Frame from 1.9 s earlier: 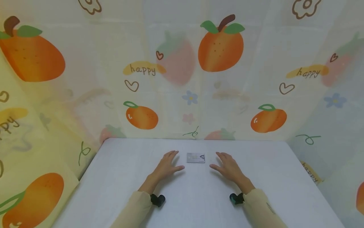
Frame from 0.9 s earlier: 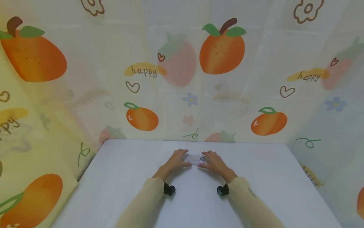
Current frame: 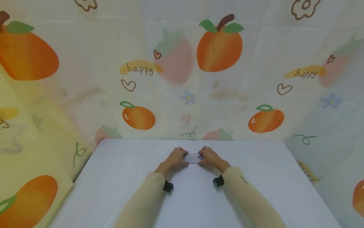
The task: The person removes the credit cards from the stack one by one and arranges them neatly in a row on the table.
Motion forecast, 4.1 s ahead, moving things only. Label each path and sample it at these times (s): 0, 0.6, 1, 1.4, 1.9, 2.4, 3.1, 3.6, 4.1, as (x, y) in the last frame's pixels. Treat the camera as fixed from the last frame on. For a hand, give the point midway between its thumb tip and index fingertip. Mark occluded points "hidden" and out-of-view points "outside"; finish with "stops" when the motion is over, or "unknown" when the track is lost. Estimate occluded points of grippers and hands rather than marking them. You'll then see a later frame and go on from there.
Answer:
silver-white credit card: (193, 158) (193, 158) (193, 158) (193, 157) (191, 159) (185, 165) (168, 176) (155, 183) (143, 184)
left hand: (185, 158) (185, 158) (185, 158) (185, 158) (183, 159) (176, 165) (159, 176) (146, 183) (135, 184)
right hand: (195, 159) (195, 159) (195, 159) (195, 158) (193, 159) (187, 165) (171, 175) (158, 183) (147, 184)

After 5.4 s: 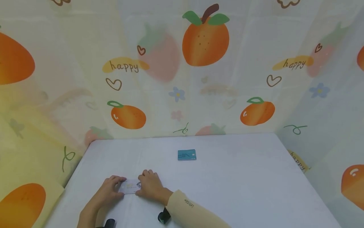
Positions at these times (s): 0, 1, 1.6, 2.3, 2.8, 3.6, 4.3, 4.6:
left hand: (123, 187) (125, 184) (138, 175) (165, 163) (173, 158) (177, 156) stops
right hand: (134, 185) (136, 183) (153, 177) (178, 165) (188, 157) stops

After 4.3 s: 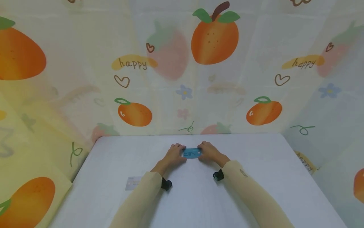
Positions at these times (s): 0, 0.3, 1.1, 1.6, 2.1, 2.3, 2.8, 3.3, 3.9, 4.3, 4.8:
blue credit card: (192, 153) (192, 153) (191, 153) (191, 153) (192, 153) (192, 154) (190, 156) (187, 160) (181, 165) (175, 170) (166, 175)
left hand: (183, 153) (184, 153) (184, 153) (184, 154) (184, 154) (184, 154) (181, 157) (178, 161) (172, 167) (167, 170) (158, 176)
right hand: (195, 152) (194, 153) (193, 153) (194, 153) (194, 154) (194, 154) (192, 156) (190, 160) (184, 165) (178, 169) (169, 175)

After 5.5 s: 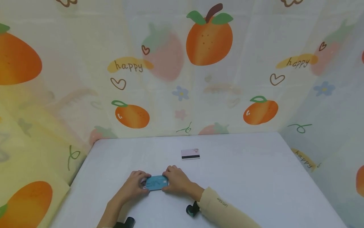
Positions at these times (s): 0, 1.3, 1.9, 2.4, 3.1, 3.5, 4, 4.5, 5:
left hand: (148, 183) (147, 183) (147, 183) (148, 180) (159, 165) (167, 160) (176, 156) (181, 154) (181, 154)
right hand: (160, 182) (158, 182) (158, 182) (159, 179) (174, 165) (182, 159) (189, 154) (192, 153) (192, 154)

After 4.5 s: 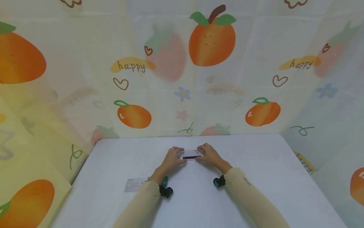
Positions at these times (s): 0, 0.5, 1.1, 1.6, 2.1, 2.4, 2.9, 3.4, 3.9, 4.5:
pink card with black stripe: (192, 155) (192, 154) (191, 154) (191, 154) (190, 154) (191, 153) (190, 154) (189, 155) (188, 158) (186, 162)
left hand: (182, 154) (183, 155) (183, 155) (183, 155) (182, 154) (183, 154) (182, 155) (181, 157) (180, 159) (177, 163)
right hand: (193, 154) (193, 154) (193, 154) (193, 155) (192, 155) (192, 154) (191, 155) (191, 156) (190, 158) (188, 162)

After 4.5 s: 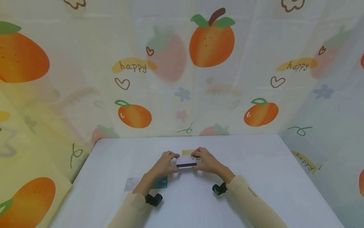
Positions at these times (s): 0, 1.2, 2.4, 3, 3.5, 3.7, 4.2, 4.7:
pink card with black stripe: (186, 161) (179, 175) (177, 180) stops
left hand: (177, 162) (170, 177) (168, 181) (168, 181) (169, 179) (170, 175) (175, 164) (180, 158)
right hand: (188, 162) (181, 176) (180, 180) (180, 180) (180, 177) (182, 173) (189, 164) (192, 159)

